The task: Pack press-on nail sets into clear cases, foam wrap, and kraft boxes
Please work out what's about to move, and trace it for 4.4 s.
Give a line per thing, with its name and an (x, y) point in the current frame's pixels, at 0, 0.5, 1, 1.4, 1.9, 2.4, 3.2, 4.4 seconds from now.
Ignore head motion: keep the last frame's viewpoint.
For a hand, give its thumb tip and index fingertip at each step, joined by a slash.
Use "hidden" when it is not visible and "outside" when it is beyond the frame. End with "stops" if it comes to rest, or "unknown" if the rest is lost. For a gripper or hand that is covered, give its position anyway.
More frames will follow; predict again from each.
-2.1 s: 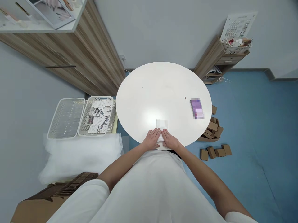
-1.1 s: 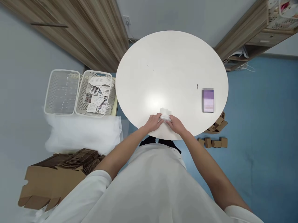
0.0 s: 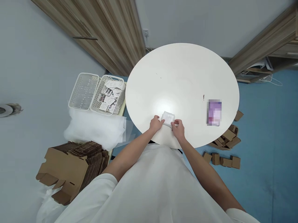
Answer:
white foam-wrapped nail case: (168, 119) (148, 107) (132, 96) stops
left hand: (164, 120)/(160, 118) (146, 112)/(145, 110) (129, 101)/(129, 98) (130, 100)/(129, 97) (129, 104)/(126, 100) (126, 123)/(123, 117) (81, 172)/(80, 166) (66, 196)/(63, 190)
right hand: (173, 123)/(174, 121) (153, 113)/(155, 109) (137, 100)/(139, 97) (137, 100)/(140, 96) (142, 104)/(148, 96) (154, 115)/(161, 106) (99, 153)/(97, 147) (85, 158)/(82, 153)

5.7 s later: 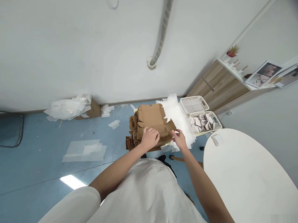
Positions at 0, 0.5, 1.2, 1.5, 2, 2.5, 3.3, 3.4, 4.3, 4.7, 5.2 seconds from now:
kraft cardboard mailer box: (154, 123) (162, 128) (237, 176) (245, 197) (242, 196) (240, 187) (236, 185) (235, 185) (237, 186) (230, 184) (228, 183)
left hand: (158, 136)/(159, 138) (166, 143)/(164, 135) (214, 163)/(211, 159) (230, 180)/(228, 175) (228, 179)/(227, 176) (225, 172)/(227, 166) (220, 179)/(224, 182) (221, 180)/(226, 181) (221, 184)/(235, 181) (212, 174)/(220, 162) (213, 166)/(213, 165)
right hand: (171, 132)/(172, 130) (182, 135)/(180, 131) (267, 207)/(258, 200) outside outside (254, 222)/(250, 219) (259, 202)/(250, 200) (256, 201)/(249, 201) (237, 201)/(250, 196) (224, 201)/(236, 192) (221, 197)/(233, 190)

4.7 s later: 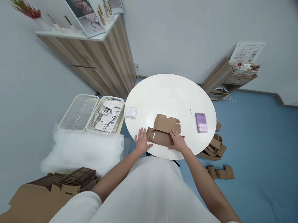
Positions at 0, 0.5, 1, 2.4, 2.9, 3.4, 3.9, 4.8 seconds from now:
kraft cardboard mailer box: (164, 132) (162, 133) (163, 130) (166, 130) (165, 129) (168, 125) stops
left hand: (151, 144)/(146, 129) (147, 138)/(147, 135) (149, 137)/(148, 134) (156, 136)/(156, 138) (157, 136)/(154, 139) (166, 141)/(155, 126) (166, 142)/(160, 125) (166, 144)/(161, 126)
right hand: (169, 148)/(169, 131) (167, 148)/(168, 132) (168, 146)/(169, 130) (170, 146)/(169, 128) (173, 146)/(169, 128) (175, 141)/(172, 123) (182, 134)/(183, 124) (178, 133)/(178, 133)

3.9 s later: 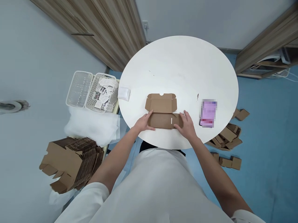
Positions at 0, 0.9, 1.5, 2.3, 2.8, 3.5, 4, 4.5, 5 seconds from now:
kraft cardboard mailer box: (162, 113) (162, 114) (163, 117) (163, 116) (170, 109) stops
left hand: (155, 131)/(152, 111) (154, 133)/(153, 112) (150, 129)/(151, 121) (151, 126)/(151, 120) (159, 120)/(159, 112) (155, 123)/(152, 116) (122, 106)/(121, 102) (121, 96)/(120, 91) (123, 102)/(123, 96)
right hand: (174, 125)/(179, 113) (171, 123)/(173, 122) (172, 127)/(174, 127) (169, 130)/(174, 125) (178, 122)/(180, 118) (179, 125)/(187, 119) (134, 114)/(136, 112) (124, 94)/(130, 93) (129, 101)/(131, 97)

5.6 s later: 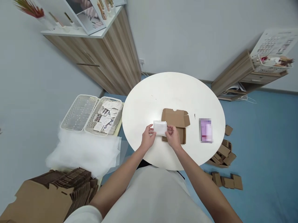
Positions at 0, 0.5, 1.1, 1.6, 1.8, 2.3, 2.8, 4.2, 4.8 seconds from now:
white foam-wrapped nail case: (160, 128) (175, 134) (174, 137) (174, 137) (174, 137) (174, 137) (174, 137) hidden hidden
kraft cardboard mailer box: (176, 125) (176, 125) (175, 126) (174, 129) (174, 129) (175, 127) (173, 131) (170, 143) (170, 143)
left hand: (156, 132)/(152, 125) (169, 137)/(170, 131) (164, 136)/(163, 128) (163, 140)/(162, 134) (158, 130)/(157, 128) (153, 120)/(162, 121) (151, 124)/(162, 126) (161, 144)/(157, 137) (159, 154)/(160, 140)
right hand: (166, 132)/(167, 127) (181, 139)/(177, 136) (183, 139)/(184, 130) (184, 142)/(184, 133) (189, 134)/(192, 128) (194, 123)/(185, 120) (194, 130)/(185, 128) (181, 148)/(183, 143) (181, 159)/(181, 145)

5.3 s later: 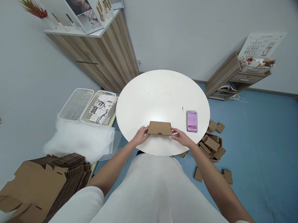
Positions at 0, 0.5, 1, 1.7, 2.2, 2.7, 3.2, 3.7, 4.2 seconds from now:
kraft cardboard mailer box: (160, 128) (160, 124) (160, 124) (160, 125) (159, 129) (159, 133) (159, 134) (159, 137) (196, 152)
left hand: (150, 135)/(152, 128) (149, 121)/(151, 121) (149, 123)/(150, 119) (149, 125)/(150, 121) (148, 130)/(149, 125) (148, 139)/(150, 134) (151, 137)/(149, 126) (150, 139)/(152, 130) (193, 149)/(189, 140)
right hand: (172, 137)/(170, 128) (172, 121)/(169, 121) (172, 122)/(170, 119) (172, 125)/(170, 122) (171, 131)/(170, 126) (166, 143)/(166, 141) (167, 141)/(171, 134) (165, 144)/(170, 138) unknown

